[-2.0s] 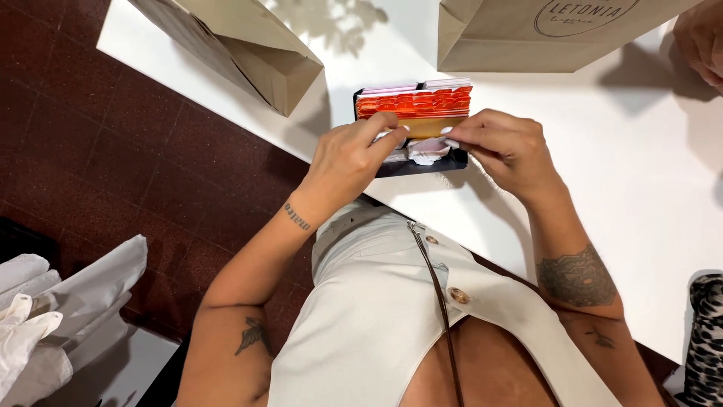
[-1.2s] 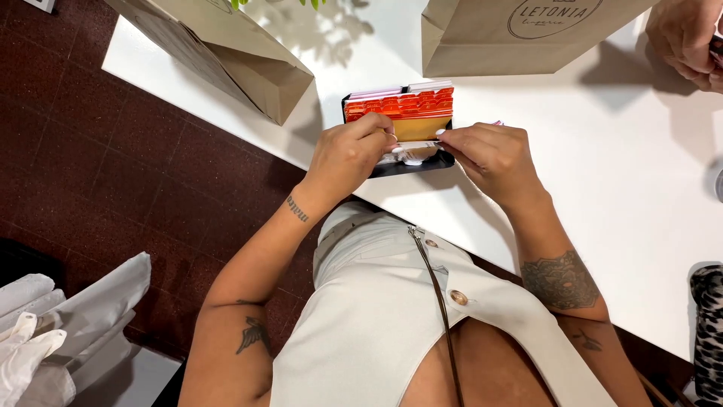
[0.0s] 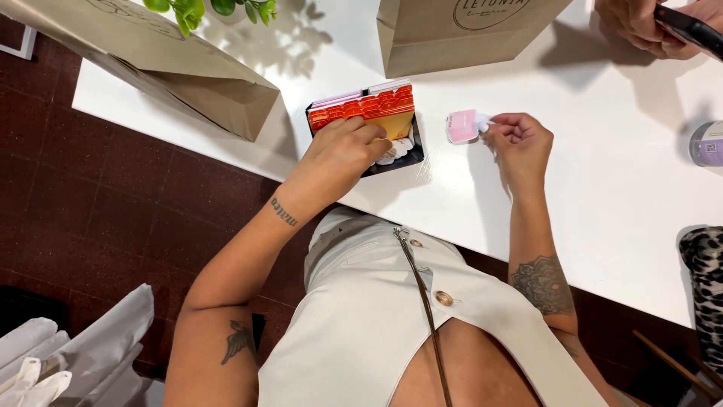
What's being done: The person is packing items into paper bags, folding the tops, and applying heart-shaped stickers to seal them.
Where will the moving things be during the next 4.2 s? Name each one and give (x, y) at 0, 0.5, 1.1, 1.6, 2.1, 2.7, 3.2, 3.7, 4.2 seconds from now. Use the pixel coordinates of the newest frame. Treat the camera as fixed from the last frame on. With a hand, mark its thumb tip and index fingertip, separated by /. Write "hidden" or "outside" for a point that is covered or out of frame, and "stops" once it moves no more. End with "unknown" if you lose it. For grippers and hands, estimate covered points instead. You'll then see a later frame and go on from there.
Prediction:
left hand: (367, 156)/(383, 149) (373, 146)/(381, 143) (378, 143)/(381, 141) (340, 138)/(353, 138) (333, 154)/(333, 152) (333, 151)/(335, 150) (334, 149)/(335, 149) (334, 150)/(338, 151) (328, 155)/(335, 157)
right hand: (484, 131)/(491, 122) (403, 167)/(399, 163) (356, 188)/(383, 173) (367, 164)/(369, 167) (370, 165)/(362, 161) (366, 163)/(363, 161) (368, 155)/(366, 156) (371, 159)/(363, 160) (525, 92)/(564, 64)

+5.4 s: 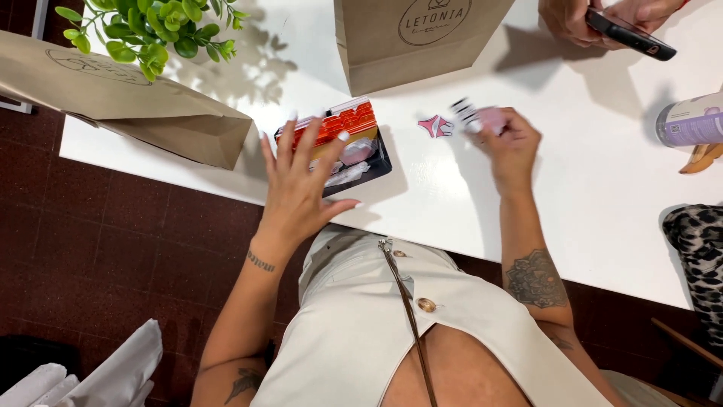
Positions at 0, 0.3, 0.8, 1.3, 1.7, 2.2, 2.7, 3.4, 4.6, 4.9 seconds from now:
black card box with orange dividers: (337, 147) (340, 142) (316, 119) (303, 119) stops
pink shopping-bag sticker: (489, 120) (515, 112) (592, 143) (550, 139) (555, 131) (550, 122) (567, 102) (546, 112) (444, 165) (416, 176)
white LETONIA text sticker: (467, 116) (498, 117) (591, 132) (548, 134) (586, 128) (584, 127) (592, 133) (613, 147) (552, 145) (563, 138)
left hand: (357, 200)/(345, 139) (342, 183)/(327, 121) (400, 172)/(380, 113) (530, 149)/(531, 122) (545, 142)/(538, 105) (542, 133)/(533, 102) (546, 107)/(553, 99) (531, 116)/(531, 117) (456, 185)/(456, 180) (427, 189)/(426, 187)
right hand: (471, 128)/(483, 117) (502, 120)/(516, 104) (581, 144)/(595, 133) (560, 155)/(574, 131) (591, 157)/(595, 141) (564, 159)/(589, 140) (579, 161)/(598, 146) (624, 159)/(618, 168) (556, 162)/(563, 157) (495, 161)/(509, 139)

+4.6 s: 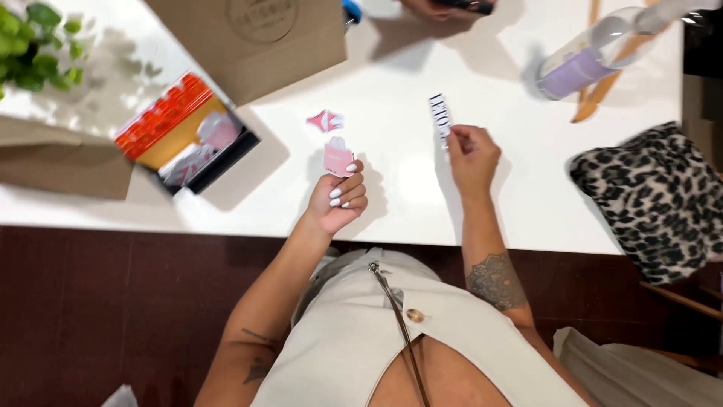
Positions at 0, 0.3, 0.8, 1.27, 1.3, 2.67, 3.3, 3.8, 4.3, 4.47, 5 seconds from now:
pink shopping-bag sticker: (338, 157) (312, 172) (283, 164) (281, 163) (281, 162) (412, 120) (419, 99) (413, 114) stops
white LETONIA text sticker: (441, 120) (439, 108) (439, 108) (439, 108) (439, 108) (439, 108) (447, 115) (450, 112) (445, 104) stops
pink underwear sticker: (324, 121) (324, 121) (392, 103) (368, 105) (368, 105) (390, 91) (402, 75) stops
left hand: (356, 175)/(352, 169) (327, 184)/(324, 182) (299, 168)/(295, 171) (298, 165)/(295, 168) (298, 165)/(294, 168) (365, 121)/(380, 98) (397, 118)/(398, 91) (397, 112)/(386, 79) (405, 124)/(396, 82) (401, 123)/(399, 89) (411, 124)/(397, 82)
right hand: (451, 135)/(454, 129) (383, 143)/(387, 118) (370, 149)/(405, 111) (348, 176)/(350, 144) (349, 171)/(354, 139) (428, 136)/(422, 118) (392, 161)/(412, 126) (408, 154)/(419, 126) (421, 144)/(443, 116) (419, 145)/(441, 120) (420, 142)/(445, 114)

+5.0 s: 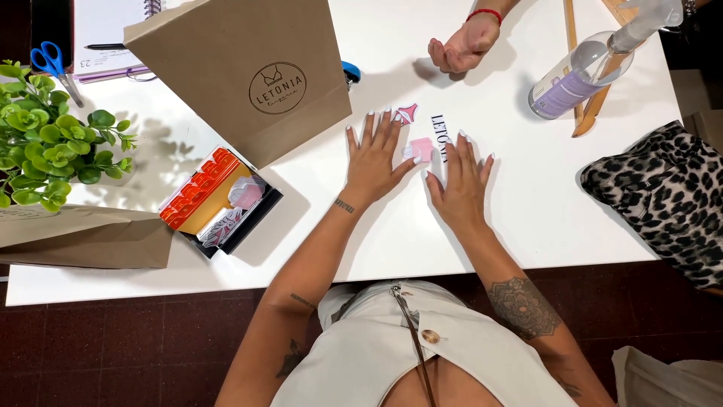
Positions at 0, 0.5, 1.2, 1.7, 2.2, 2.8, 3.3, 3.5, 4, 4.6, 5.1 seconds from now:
pink shopping-bag sticker: (419, 150) (421, 152) (420, 155) (420, 157) (422, 159) (421, 160) (424, 156) (418, 163) (407, 173) (390, 189) (386, 162)
white LETONIA text sticker: (442, 139) (443, 137) (443, 138) (439, 142) (444, 134) (444, 131) (413, 166) (399, 181) (387, 277) (395, 180) (401, 149)
brown Letonia paper bag: (251, 76) (251, 76) (251, 76) (251, 76) (251, 76) (251, 76) (251, 76) (251, 76) (251, 76) (249, 65) (240, 42)
left hand: (418, 157)/(400, 123) (420, 169)/(410, 146) (415, 166)/(408, 148) (419, 171)/(408, 148) (419, 171)/(410, 150) (417, 173)/(413, 151) (404, 172)/(390, 116) (385, 125)/(379, 108) (381, 144)/(392, 142) (141, 28)/(140, 28) (200, 47)/outside
right hand: (430, 172)/(448, 144) (449, 164)/(468, 139) (456, 164)/(469, 136) (456, 163)/(468, 138) (457, 160)/(463, 143) (455, 158)/(464, 141) (412, 187)/(425, 146) (405, 207)/(412, 169) (398, 276)/(391, 258) (395, 194)/(391, 190) (401, 160)/(393, 164)

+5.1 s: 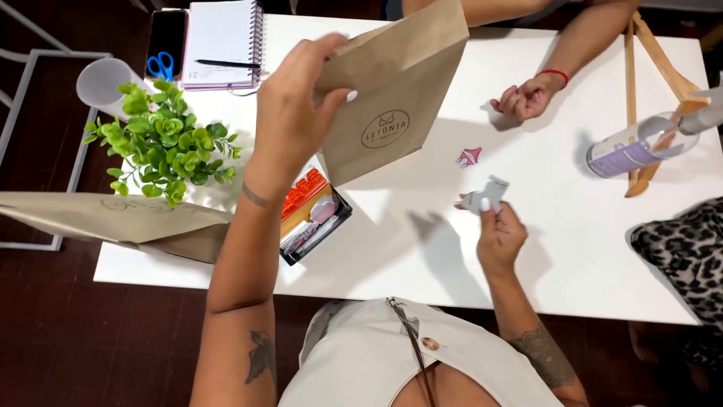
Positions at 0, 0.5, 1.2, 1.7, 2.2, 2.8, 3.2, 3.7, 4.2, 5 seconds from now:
pink shopping-bag sticker: (472, 202) (557, 183) hidden hidden hidden (411, 252) hidden hidden hidden hidden
white LETONIA text sticker: (493, 194) (590, 181) (482, 241) (479, 241) (464, 262) hidden hidden hidden hidden hidden
brown Letonia paper bag: (390, 96) (434, 96) (448, 237) (476, 245) (467, 274) (468, 282) (465, 278) (467, 212) (435, 224) (436, 234)
left hand: (346, 92)/(338, 43) (398, 92)/(399, 109) (439, 250)/(429, 271) (435, 298)/(422, 317) (426, 355)/(418, 361) (432, 367)/(420, 373) (425, 342)/(424, 345) (406, 214)/(412, 200) (385, 203)/(394, 197) (360, 187)/(390, 185)
right hand: (485, 202)/(473, 204) (559, 179)/(555, 173) (516, 259)/(487, 239) (510, 270)/(493, 232) (517, 275)/(520, 277) (518, 272)/(503, 269) (533, 288)/(513, 245) (545, 210)/(561, 163) (496, 209)/(492, 194) (529, 215)/(546, 217)

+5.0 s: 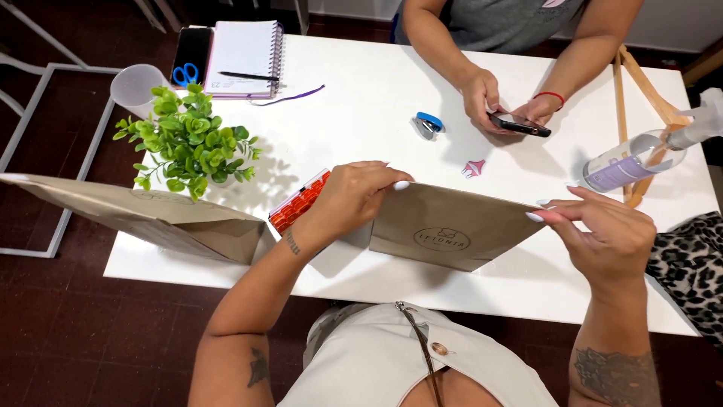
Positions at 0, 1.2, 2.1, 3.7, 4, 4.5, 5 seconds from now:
black card box with orange dividers: (303, 206) (318, 197) (312, 200) (308, 203) (317, 171) (313, 131) (309, 131)
pink underwear sticker: (473, 168) (473, 168) (408, 166) hidden hidden hidden hidden
brown Letonia paper bag: (452, 226) (478, 266) (478, 266) (478, 266) (453, 261) (448, 167) (434, 141)
left hand: (381, 182)/(409, 180) (357, 237)/(344, 191) (357, 278)/(360, 260) (322, 234)/(260, 203) (332, 202)/(268, 173) (325, 167)/(269, 148) (291, 236)/(273, 220)
right hand: (539, 209)/(553, 212) (605, 253)/(548, 240) (420, 168)/(415, 153) (551, 204)/(538, 220) (537, 253)/(540, 241) (532, 167)/(535, 160) unknown

